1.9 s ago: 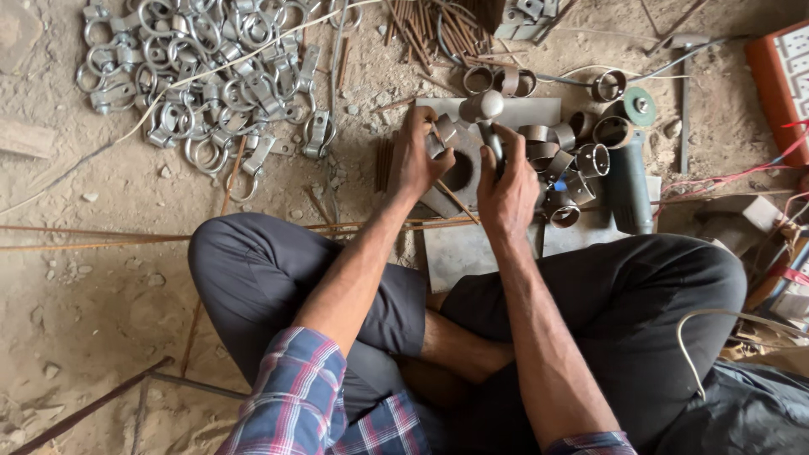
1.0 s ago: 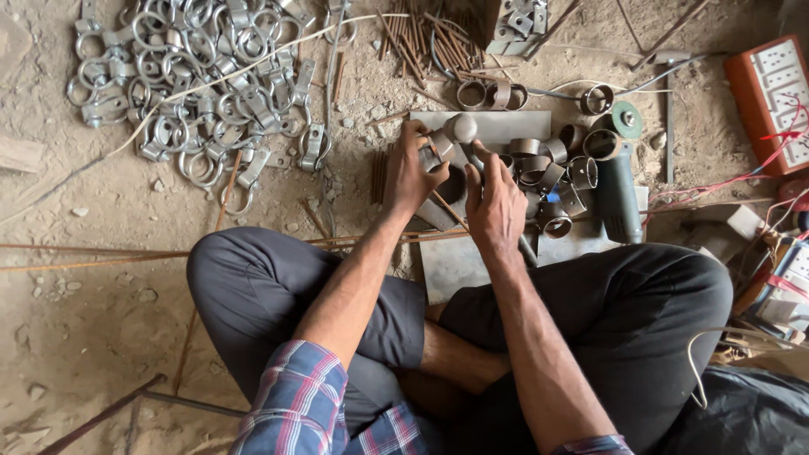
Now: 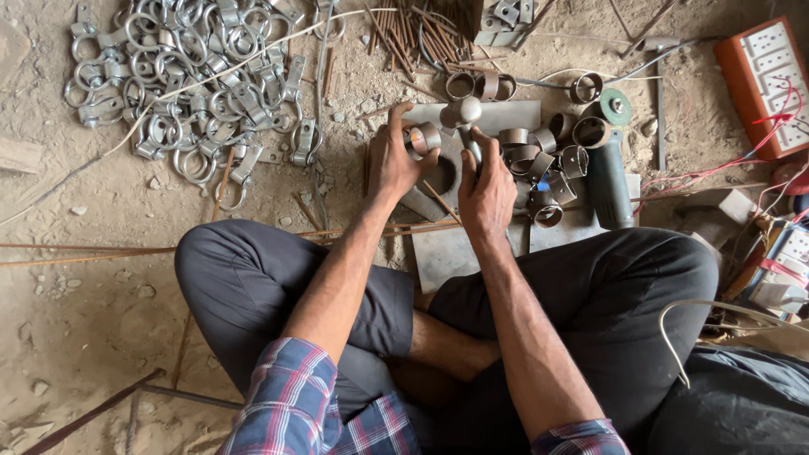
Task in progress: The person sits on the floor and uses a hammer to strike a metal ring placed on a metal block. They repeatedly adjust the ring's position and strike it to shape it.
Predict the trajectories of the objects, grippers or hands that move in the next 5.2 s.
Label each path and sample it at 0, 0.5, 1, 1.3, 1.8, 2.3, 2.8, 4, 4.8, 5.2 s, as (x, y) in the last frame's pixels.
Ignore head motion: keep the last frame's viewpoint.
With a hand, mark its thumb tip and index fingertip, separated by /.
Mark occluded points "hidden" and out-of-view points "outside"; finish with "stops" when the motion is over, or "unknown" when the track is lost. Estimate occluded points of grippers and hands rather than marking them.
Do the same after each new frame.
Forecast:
ball-peen hammer: (473, 142) (479, 140) (465, 147) (465, 147) (463, 149) (458, 150) (474, 143) (454, 153) stops
left hand: (436, 149)/(408, 104) (438, 154)/(410, 108) (438, 152)/(407, 105) (437, 153)/(406, 107) (437, 153)/(406, 108) (435, 156)/(407, 111) (432, 155)/(420, 116) (430, 147)/(400, 95) stops
right hand: (467, 150)/(477, 131) (472, 148)/(483, 129) (456, 154)/(466, 133) (454, 155)/(464, 134) (451, 155)/(461, 134) (447, 157)/(455, 134) (467, 149)/(479, 130) (445, 158)/(452, 136) (453, 154)/(463, 130) (448, 155)/(455, 132)

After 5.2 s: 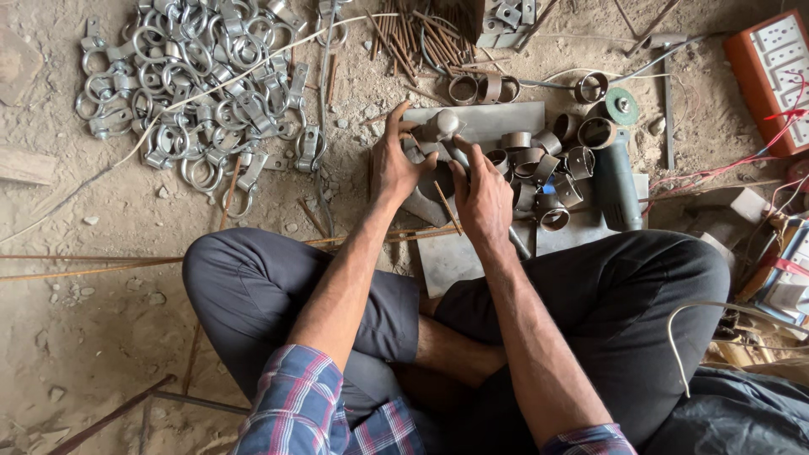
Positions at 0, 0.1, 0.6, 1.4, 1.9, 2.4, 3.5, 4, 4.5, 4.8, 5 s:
ball-peen hammer: (461, 155) (461, 155) (459, 156) (459, 158) (469, 152) (462, 153) (472, 147) (477, 145) (479, 144) (471, 143) (471, 144)
wide steel ring: (420, 144) (420, 144) (419, 144) (418, 145) (421, 144) (421, 145) (422, 147) (414, 137) (390, 131) (399, 128) (405, 127)
left hand: (435, 155)/(403, 101) (434, 155)/(404, 102) (435, 156)/(406, 103) (435, 157)/(405, 104) (435, 160)/(404, 102) (434, 162)/(405, 104) (432, 163)/(399, 100) (433, 145)/(405, 96) (412, 125)/(383, 111) (416, 129)/(376, 108) (419, 134)/(376, 97)
right hand: (451, 161)/(458, 137) (451, 161)/(458, 137) (448, 162)/(457, 139) (447, 162)/(456, 140) (460, 157)/(472, 132) (452, 159)/(461, 135) (463, 152)/(473, 131) (471, 152)/(482, 130) (470, 151)/(481, 129) (464, 153)/(474, 130) (464, 153)/(475, 132)

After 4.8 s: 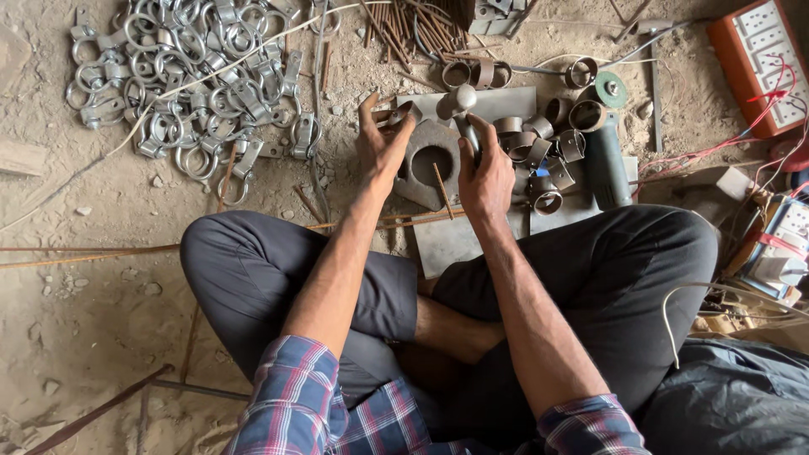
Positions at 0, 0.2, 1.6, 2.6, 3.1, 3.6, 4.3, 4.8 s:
ball-peen hammer: (469, 130) (469, 131) (457, 137) stops
wide steel ring: (397, 118) (403, 116) (422, 132) stops
left hand: (414, 118)/(374, 97) (417, 123)/(373, 86) (435, 145)/(402, 86) stops
right hand: (462, 140)/(472, 117) (462, 140)/(473, 119) (450, 140)/(458, 114) (449, 142)/(457, 115) (440, 147)/(446, 119) (441, 146)/(446, 117) (441, 147)/(447, 120) (445, 145)/(452, 114)

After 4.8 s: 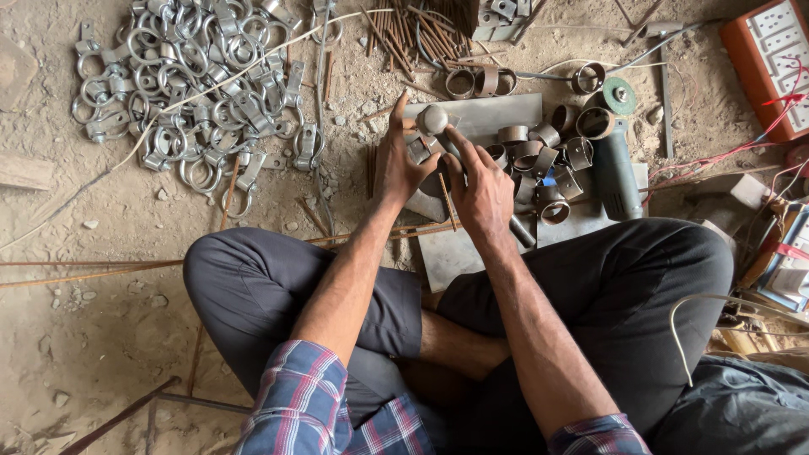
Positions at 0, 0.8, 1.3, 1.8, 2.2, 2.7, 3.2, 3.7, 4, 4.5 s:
ball-peen hammer: (451, 149) (467, 138) (470, 136) (469, 137) (464, 138) (459, 144) stops
wide steel ring: (420, 145) (407, 120) (410, 122) (415, 120) (419, 134) stops
left hand: (440, 155)/(400, 95) (424, 133)/(380, 87) (427, 134)/(389, 84) (431, 135)/(392, 84) (432, 144)/(398, 91) (434, 150)/(402, 92) (434, 150)/(402, 95) (433, 148)/(396, 93) (432, 146)/(395, 92) (437, 150)/(402, 93)
right hand: (444, 156)/(451, 125) (461, 145)/(470, 117) (463, 143)/(473, 115) (463, 144)/(472, 116) (456, 146)/(464, 116) (450, 150)/(457, 118) stops

